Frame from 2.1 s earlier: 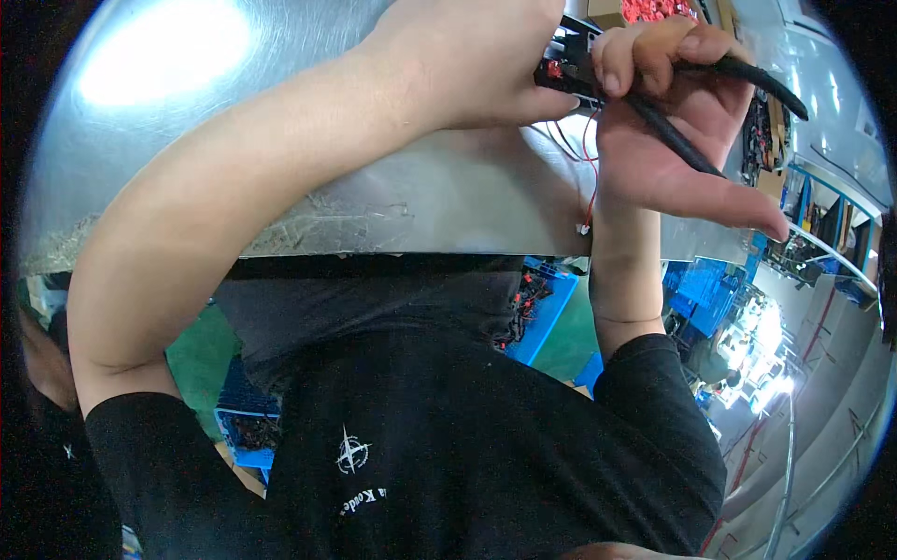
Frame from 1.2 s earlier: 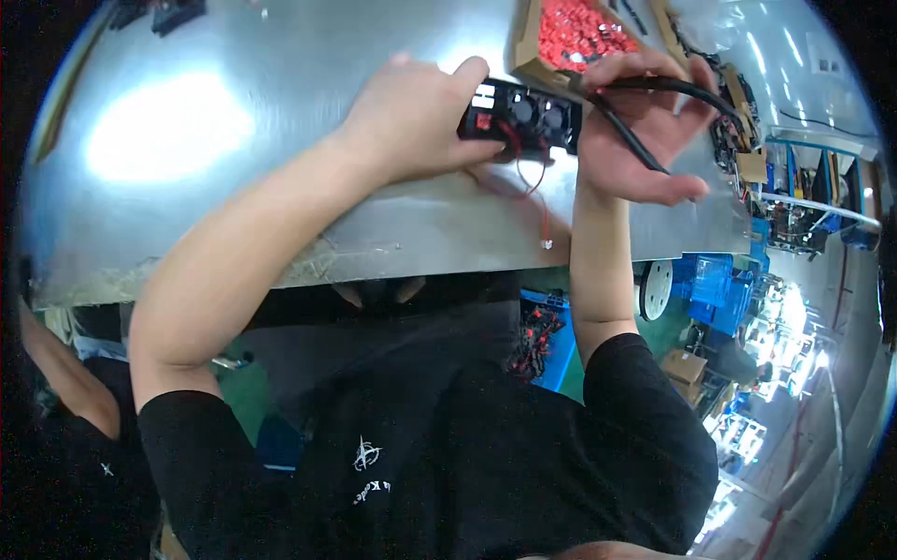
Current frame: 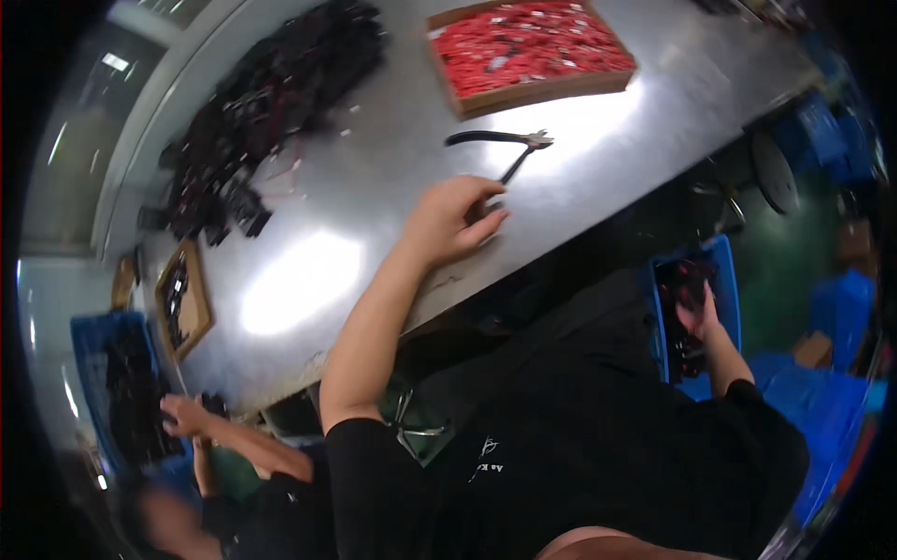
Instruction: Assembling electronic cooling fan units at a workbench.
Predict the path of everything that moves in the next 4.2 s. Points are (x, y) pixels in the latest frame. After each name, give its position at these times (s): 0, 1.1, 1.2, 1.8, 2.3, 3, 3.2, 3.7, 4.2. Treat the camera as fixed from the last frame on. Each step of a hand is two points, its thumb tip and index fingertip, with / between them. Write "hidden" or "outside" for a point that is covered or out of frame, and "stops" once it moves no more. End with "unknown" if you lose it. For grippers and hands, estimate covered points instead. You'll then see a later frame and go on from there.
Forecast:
black dual-fan unit: (247, 210) (394, 135) (403, 147) (395, 154) (414, 169) (429, 177) (432, 177) (433, 187) (431, 229)
small red switch: hidden hidden hidden hidden (457, 81) (428, 144) (429, 143) (438, 154) (446, 201)
left hand: (500, 214)/(500, 193) (386, 167)/(383, 119) (393, 172)/(403, 124) (408, 158)/(369, 131) (432, 167)/(399, 136) (449, 166)/(427, 149) (444, 161)/(432, 146) (446, 175)/(438, 154) (461, 231)/(439, 213)
right hand: (696, 282)/(684, 286) (492, 43)/(490, 30) (521, 18)/(519, 6) (526, 54)/(535, 45) (468, 73)/(457, 62) (445, 138)/(433, 125) (448, 137)/(437, 123) (456, 151)/(452, 141) (487, 221)/(436, 181)

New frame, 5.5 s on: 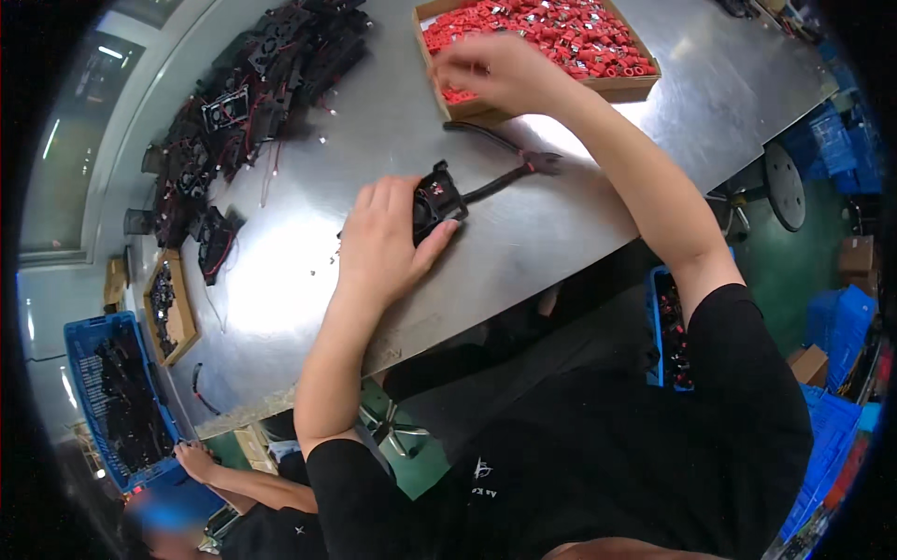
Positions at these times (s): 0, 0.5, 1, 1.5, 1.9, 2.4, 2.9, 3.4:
small red plastic piece: hidden hidden (432, 129) (414, 140) (414, 149) (421, 150) hidden hidden
right hand: (454, 98)/(440, 80) (473, 70)/(472, 59) (442, 109)/(434, 100) (431, 140)/(429, 126) (431, 143)/(421, 132) (429, 144)/(427, 132) (436, 183)/(424, 175) (454, 178)/(434, 171)

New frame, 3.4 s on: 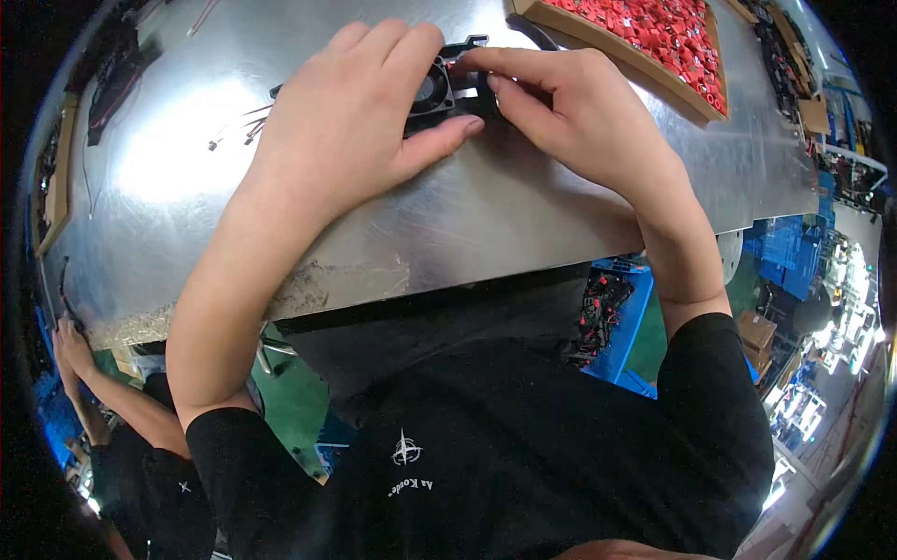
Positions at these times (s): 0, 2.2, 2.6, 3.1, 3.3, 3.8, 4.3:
black-handled cutting pliers: hidden (465, 7) (447, 11) (572, 4) (578, 20) (567, 26) hidden
black dual-fan unit: (425, 91) (435, 79) (426, 83) (449, 97) (450, 96) (444, 90) (442, 91)
small red switch: (453, 66) (458, 57) (456, 57) (497, 89) (493, 91) (489, 89) hidden
left hand: (457, 117)/(429, 54) (457, 104)/(423, 44) (448, 108)/(409, 32) (465, 139)/(427, 40) (449, 143)/(433, 41) (461, 146)/(436, 57) (465, 144)/(468, 47)

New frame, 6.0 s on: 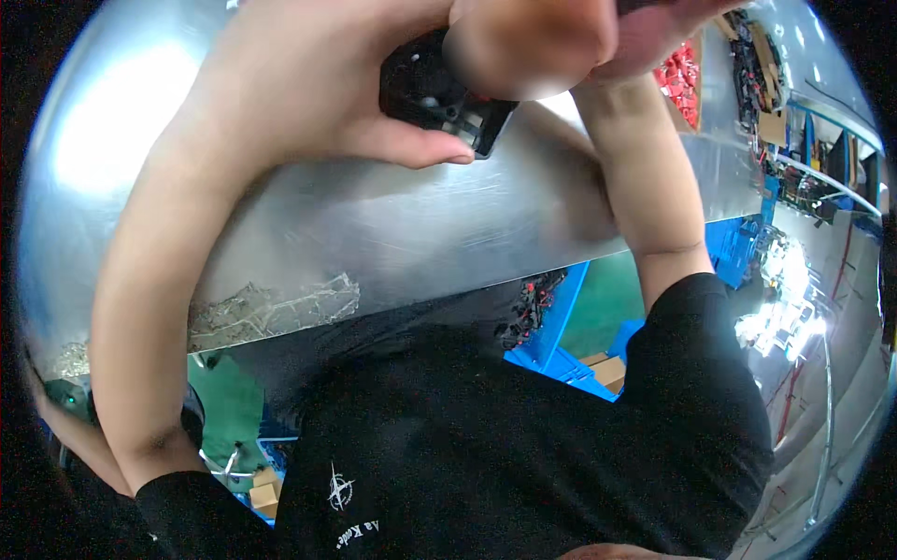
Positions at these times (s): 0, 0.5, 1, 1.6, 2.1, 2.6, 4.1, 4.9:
black-handled cutting pliers: hidden (625, 66) (612, 79) (615, 60) (626, 69) (642, 76) (530, 88) (594, 72)
black dual-fan unit: (425, 84) (436, 83) (437, 80) (450, 75) (458, 75) (459, 71) (419, 63) (481, 117)
small red switch: (478, 87) (494, 76) (490, 73) (501, 66) (507, 71) (505, 67) hidden (424, 130)
left hand: (433, 140)/(429, 31) (447, 137)/(427, 31) (449, 127)/(430, 25) (476, 136)/(411, 45) (484, 133)/(421, 48) (487, 129)/(415, 49) (432, 111)/(363, 42) (463, 169)/(445, 66)

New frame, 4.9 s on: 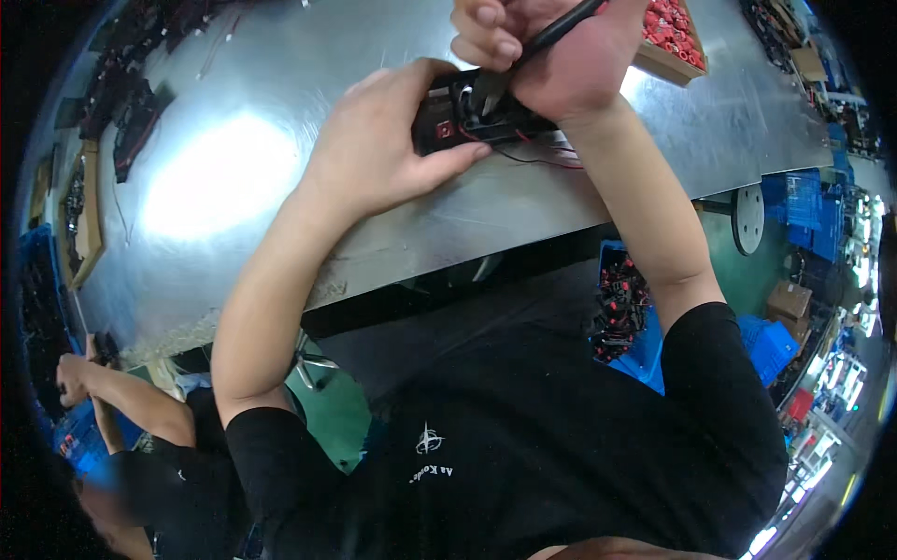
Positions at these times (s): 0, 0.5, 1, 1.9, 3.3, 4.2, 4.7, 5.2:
black-handled cutting pliers: (535, 45) (502, 69) (499, 72) (521, 67) (554, 44) (506, 73) (547, 31) (529, 62)
black dual-fan unit: (484, 111) (461, 104) (479, 104) (492, 108) (492, 75) (459, 85) (525, 145) (537, 225)
small red switch: (444, 130) (450, 116) (469, 118) (479, 118) (462, 99) (456, 98) (470, 144) (474, 206)
left hand: (480, 153)/(447, 82) (481, 131)/(447, 78) (489, 128)/(448, 82) (497, 136)/(440, 88) (485, 117)/(426, 68) (469, 108)/(406, 78) (481, 170)/(459, 94) (482, 247)/(479, 158)
right hand: outside (728, 16)/outside (723, 40)/outside outside/(497, 35) (773, 133)/outside (708, 149)/(480, 27) outside (585, 204)/(568, 168)

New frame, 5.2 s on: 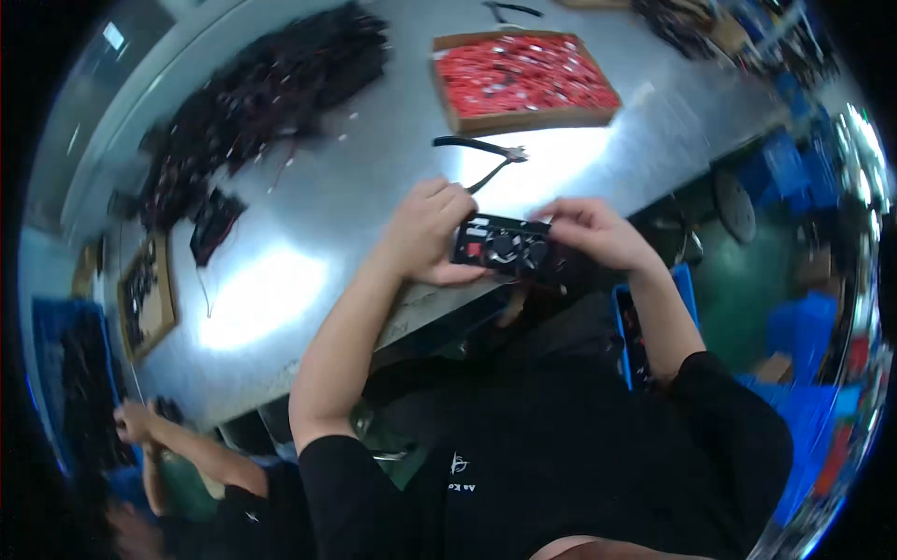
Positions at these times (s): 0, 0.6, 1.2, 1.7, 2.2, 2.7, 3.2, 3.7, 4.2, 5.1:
black dual-fan unit: (519, 251) (636, 314) hidden hidden hidden hidden hidden hidden hidden hidden
black dual-fan unit: (214, 225) (214, 225) (224, 211) (376, 162) (411, 154) (401, 134) (397, 144) (400, 147) (415, 144) (436, 149)
small red switch: hidden hidden hidden hidden (463, 84) (422, 199) (421, 200) (416, 207) (411, 216) hidden
left hand: (486, 274)/(468, 216) (496, 277)/(495, 230) (221, 230)/(195, 218) (321, 157)/(367, 140) (354, 162)/(419, 155) (336, 147)/(394, 131) (341, 147)/(393, 137) (346, 147)/(409, 141) (357, 143)/(417, 150) (418, 189)/(412, 148)
right hand: (545, 226)/(531, 209) (660, 308)/(650, 306) (604, 319)/(602, 310) (511, 78)/(510, 71) (460, 95)/(462, 83) (430, 211)/(422, 195) (434, 208)/(424, 197) (432, 214)/(417, 204) (432, 229)/(418, 216) (448, 222)/(461, 213)

